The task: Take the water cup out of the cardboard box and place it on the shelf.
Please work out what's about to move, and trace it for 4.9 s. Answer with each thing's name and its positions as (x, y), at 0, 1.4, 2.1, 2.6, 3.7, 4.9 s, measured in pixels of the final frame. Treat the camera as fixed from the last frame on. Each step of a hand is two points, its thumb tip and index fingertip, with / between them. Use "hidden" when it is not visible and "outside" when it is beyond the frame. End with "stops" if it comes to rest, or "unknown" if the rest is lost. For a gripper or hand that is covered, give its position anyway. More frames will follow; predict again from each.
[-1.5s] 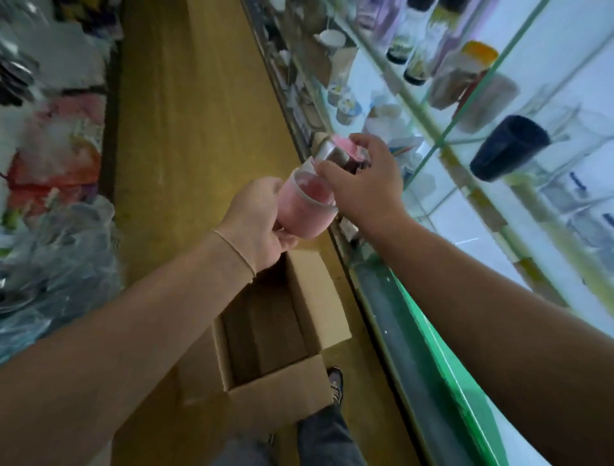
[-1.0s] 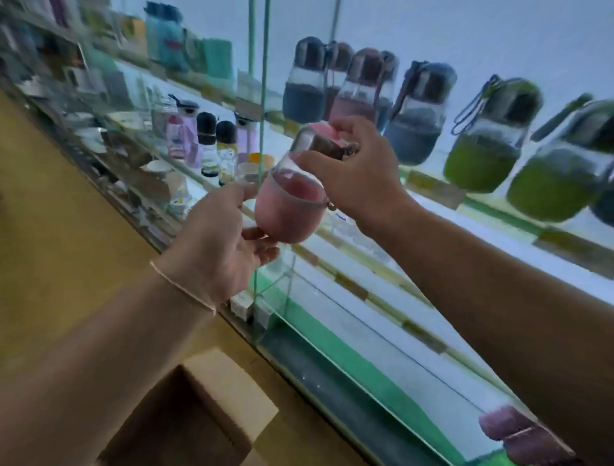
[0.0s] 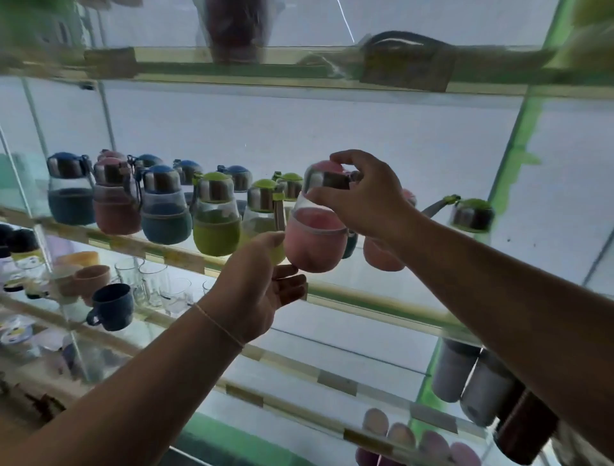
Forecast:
pink-sleeved glass bottle: (319, 219) (326, 235) stops
green-sleeved glass bottle: (468, 229) (468, 229) (468, 229) (472, 244) (504, 251) (506, 248)
left hand: (286, 238)/(294, 245) (311, 225)/(304, 200) (449, 225)/(444, 216) (468, 260)/(461, 258) (509, 276)/(490, 241) (544, 298)/(506, 247)
right hand: (311, 186)/(330, 151) (319, 208)/(339, 181) (460, 187)/(469, 180) (454, 218)/(460, 194) (473, 196)/(484, 199) (494, 222)/(512, 199)

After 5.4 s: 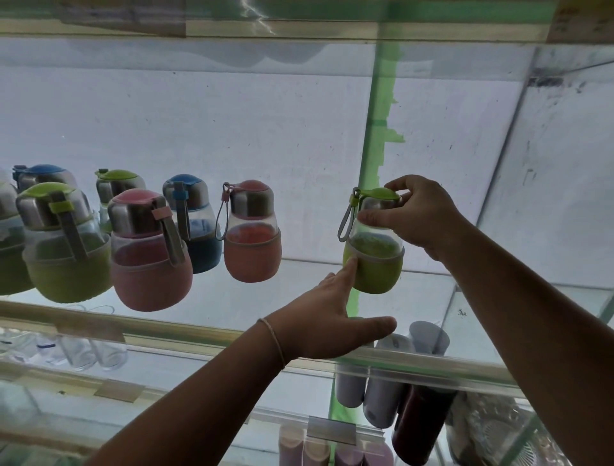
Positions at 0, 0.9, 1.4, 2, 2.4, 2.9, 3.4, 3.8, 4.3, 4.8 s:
green-sleeved glass bottle: (374, 242) (369, 215) stops
green-sleeved glass bottle: (63, 245) (63, 245) (63, 245) (78, 249) (57, 250) (38, 249) (1, 223) (57, 243) (282, 272) (378, 274)
left hand: (395, 317)/(364, 246) (159, 216)/(167, 188) outside outside outside outside outside outside (244, 288)/(237, 270) (356, 287)/(329, 243)
right hand: (354, 214)/(381, 190) (196, 154)/(211, 133) (3, 188)/(8, 164) (55, 230)/(40, 198) outside/(51, 189) outside/(30, 211) outside outside/(69, 124) (255, 235)/(292, 170) (355, 248)/(385, 194)

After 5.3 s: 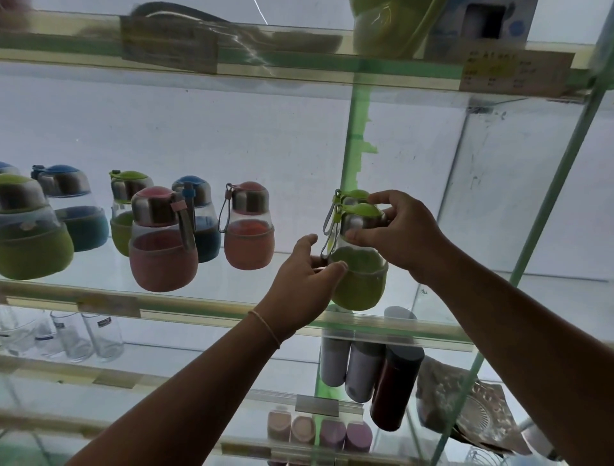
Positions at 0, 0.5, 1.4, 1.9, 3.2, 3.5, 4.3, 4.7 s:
green-sleeved glass bottle: (359, 258) (356, 258) (323, 256) stops
green-sleeved glass bottle: (128, 213) (128, 213) (128, 213) (128, 213) (125, 216) (114, 216) (22, 217) (81, 227)
left hand: (342, 262)/(320, 232) (339, 265)/(318, 234) (238, 258)/(250, 230) (221, 241)/(231, 209) (74, 234)/(83, 204) (65, 230)/(69, 198) outside (44, 225)/(20, 170)
right hand: (343, 235)/(365, 199) (342, 234)/(361, 204) (251, 224)/(247, 235) (238, 200)/(249, 198) (96, 188)/(126, 181) (93, 186)/(108, 169) outside/(10, 115) (54, 173)/(71, 130)

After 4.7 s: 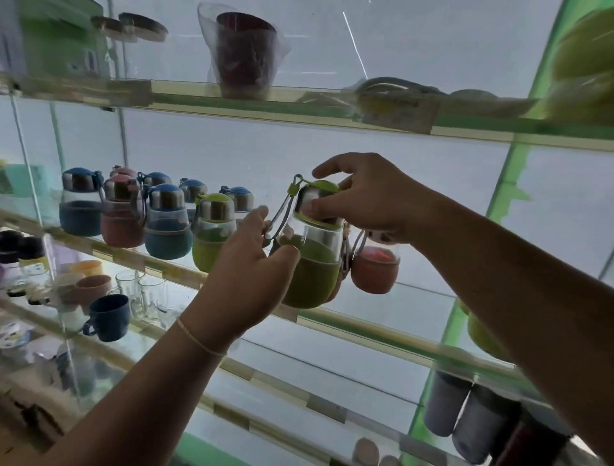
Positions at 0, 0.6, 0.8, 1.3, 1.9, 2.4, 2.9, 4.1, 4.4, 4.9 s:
green-sleeved glass bottle: (313, 247) (431, 261) (438, 261) (441, 264) (437, 266) (427, 257) stops
green-sleeved glass bottle: (214, 233) (214, 233) (214, 233) (214, 233) (214, 233) (214, 233) (214, 233) (216, 233) (223, 231) (268, 241)
left hand: (293, 243)/(275, 200) (401, 271)/(405, 256) (420, 275)/(419, 267) (428, 284)/(411, 262) (422, 289)/(421, 276) (415, 283)/(409, 263) (322, 224)/(324, 200) (188, 246)/(197, 235) (194, 242)/(188, 216) (246, 235)/(228, 202)
right hand: (307, 205)/(309, 172) (412, 227)/(413, 198) (426, 229)/(427, 205) (438, 235)/(440, 225) (435, 241)/(438, 233) (428, 220)/(433, 201) (344, 198)/(345, 181) (195, 208)/(209, 191) (204, 199)/(213, 177) (247, 200)/(256, 167)

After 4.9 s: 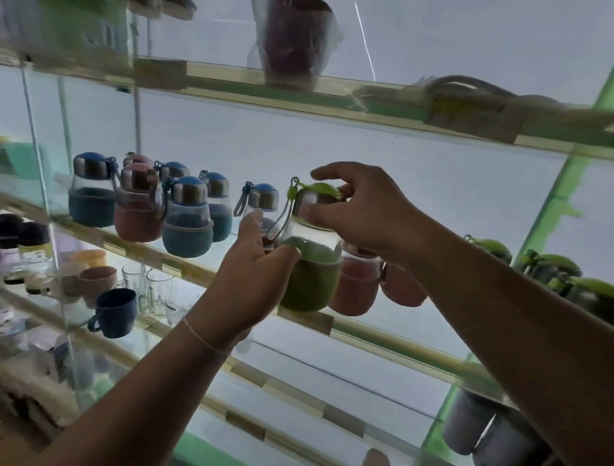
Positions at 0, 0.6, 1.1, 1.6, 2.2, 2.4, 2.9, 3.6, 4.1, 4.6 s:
green-sleeved glass bottle: (312, 249) (435, 277) (478, 297) (490, 309) (488, 312) (488, 313) (483, 330) stops
blue-sleeved glass bottle: (370, 235) (370, 235) (370, 235) (370, 235) (370, 235) (370, 235) (363, 240) (352, 246) (318, 234) (300, 234)
left hand: (294, 243)/(272, 204) (431, 274)/(417, 244) (482, 307)/(467, 277) (502, 322)/(476, 282) (493, 323)/(469, 284) (490, 325)/(462, 283) (416, 232)/(409, 197) (285, 206)/(298, 224) (259, 202)/(271, 220) (244, 207)/(256, 225)
right hand: (300, 205)/(308, 168) (442, 234)/(444, 194) (478, 263)/(478, 227) (490, 280)/(489, 246) (488, 283)/(493, 249) (488, 285)/(494, 253) (428, 237)/(432, 205) (354, 225)/(362, 220) (314, 210)/(320, 196) (289, 207)/(300, 196)

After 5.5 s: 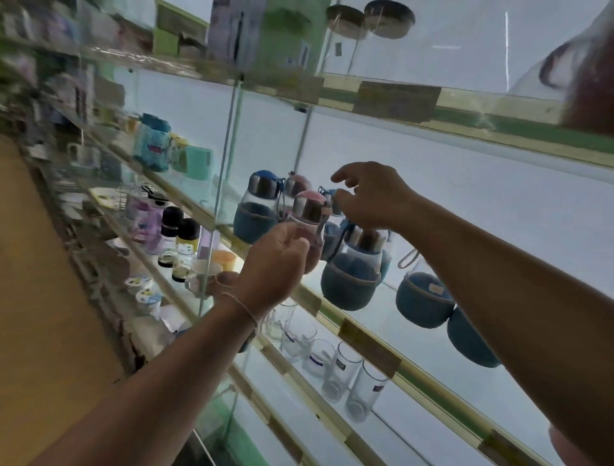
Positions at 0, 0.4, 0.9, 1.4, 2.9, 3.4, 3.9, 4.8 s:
pink-sleeved glass bottle: (305, 231) (294, 232) (301, 235) (298, 233) outside outside outside outside
left hand: (302, 240)/(318, 241) (275, 246)/(285, 233) (276, 253)/(279, 225) (275, 262)/(269, 221) outside outside outside outside
right hand: (336, 187)/(330, 173) (296, 204)/(290, 195) (313, 226)/(305, 193) (283, 208)/(295, 197) outside outside outside outside

